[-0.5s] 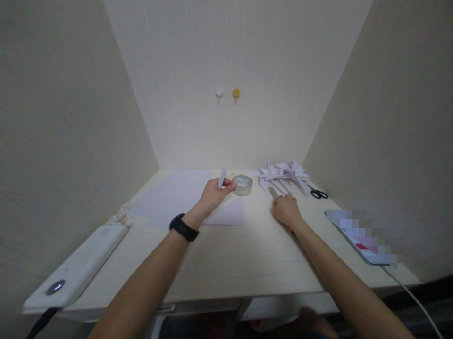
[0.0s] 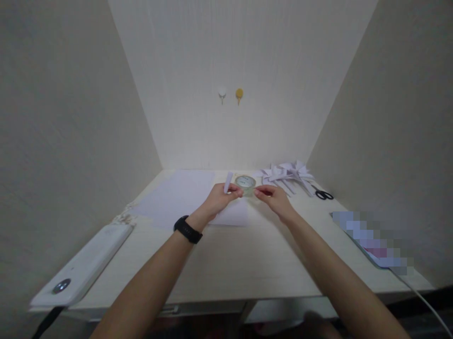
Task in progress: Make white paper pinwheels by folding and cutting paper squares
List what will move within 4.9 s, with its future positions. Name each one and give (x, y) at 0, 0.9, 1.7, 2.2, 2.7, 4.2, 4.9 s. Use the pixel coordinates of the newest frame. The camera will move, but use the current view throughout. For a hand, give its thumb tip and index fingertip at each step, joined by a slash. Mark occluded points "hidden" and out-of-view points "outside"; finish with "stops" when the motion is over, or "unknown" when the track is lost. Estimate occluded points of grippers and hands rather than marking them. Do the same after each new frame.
yellow utility knife: (284, 202) (290, 217) stops
narrow folded white paper stick: (227, 184) (232, 187) (241, 200) (245, 198) stops
left hand: (242, 193)/(243, 195) (247, 194)/(249, 195) (249, 202)/(247, 199) (245, 199)/(245, 199) stops
right hand: (257, 192)/(256, 192) (259, 185)/(262, 185) (249, 195)/(257, 179) (252, 196)/(262, 184) (251, 199)/(259, 187) (249, 202)/(255, 191) (248, 201)/(254, 192)

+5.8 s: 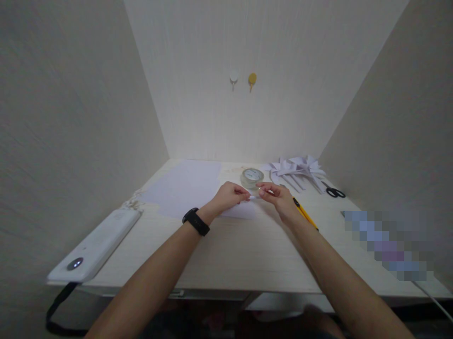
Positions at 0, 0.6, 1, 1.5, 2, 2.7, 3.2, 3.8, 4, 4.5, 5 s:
left hand: (250, 196)/(251, 198) (252, 199)/(253, 202) (252, 199)/(253, 203) (251, 199)/(253, 203) (252, 200)/(251, 196) (250, 200)/(251, 198) (248, 196)/(249, 199) (254, 194)/(258, 191) stops
right hand: (258, 192)/(260, 193) (253, 198)/(255, 200) (252, 199)/(255, 199) (252, 199)/(254, 198) (255, 200)/(255, 200) (254, 198)/(253, 198) (254, 198)/(253, 197) (252, 191)/(253, 192) stops

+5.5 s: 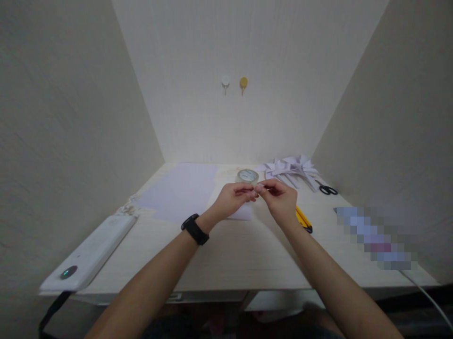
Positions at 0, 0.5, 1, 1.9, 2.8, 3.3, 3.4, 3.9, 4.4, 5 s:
narrow folded white paper stick: (253, 189) (252, 194) (247, 200) (248, 216) (247, 213) (247, 217) (246, 217) (247, 218) (248, 218) (237, 220)
left hand: (257, 195)/(258, 193) (251, 196)/(250, 201) (245, 202)/(246, 205) (241, 215)/(244, 220) (237, 210)/(240, 217) (240, 214)/(245, 220) (240, 214)/(245, 220) (241, 218)/(241, 221) (237, 219)/(241, 222) (231, 223)/(236, 229)
right hand: (256, 187)/(257, 187) (252, 194)/(254, 191) (248, 202)/(248, 201) (253, 219)/(248, 221) (250, 216)/(247, 216) (249, 221)/(248, 228) (249, 222)/(248, 228) (249, 223)/(250, 230) (254, 223)/(253, 228) (239, 225)/(239, 231)

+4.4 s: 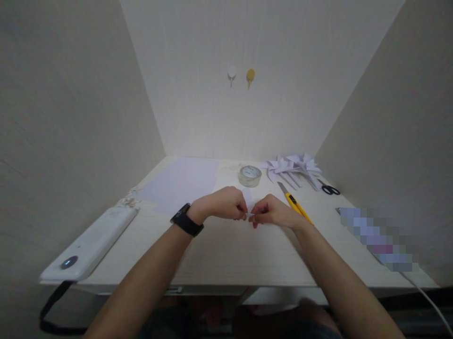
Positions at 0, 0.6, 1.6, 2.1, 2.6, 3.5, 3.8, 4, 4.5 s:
narrow folded white paper stick: (249, 215) (236, 216) (225, 222) (230, 223) (228, 217) (246, 205) (248, 208) (248, 209) (248, 217)
left hand: (239, 215)/(242, 219) (232, 219)/(237, 225) (240, 229)/(240, 231) (240, 228)/(242, 234) (238, 220)/(242, 225) (250, 209)/(246, 210) (249, 213)/(245, 214) (250, 215)/(245, 216) (251, 217)/(247, 220)
right hand: (256, 219)/(254, 224) (241, 221)/(240, 227) (253, 225)/(251, 231) (247, 235)/(247, 239) (258, 223)/(256, 226) (250, 202)/(251, 207) (248, 210)/(249, 215) (249, 212)/(250, 217) (250, 215)/(250, 218)

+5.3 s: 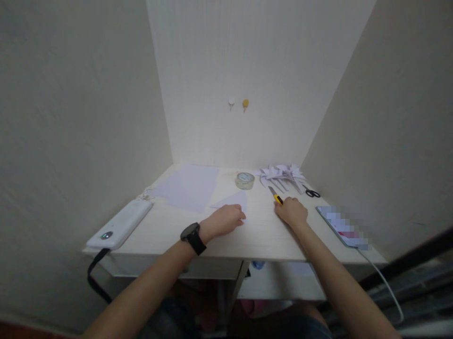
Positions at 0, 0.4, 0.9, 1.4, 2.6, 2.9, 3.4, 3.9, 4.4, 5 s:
yellow utility knife: (281, 203) (281, 197) (268, 202) (260, 184) (284, 206) stops
narrow folded white paper stick: (236, 216) (233, 227) (233, 227) (233, 227) (239, 221) stops
left hand: (242, 223)/(243, 223) (238, 205)/(241, 201) (245, 210)/(245, 207) (247, 202)/(241, 200) (240, 222)/(244, 225) stops
right hand: (276, 201)/(286, 203) (282, 201)/(287, 200) (268, 205)/(263, 198) (274, 188)/(284, 183) (259, 214)/(261, 211) (258, 214)/(260, 211) (256, 215)/(258, 212) stops

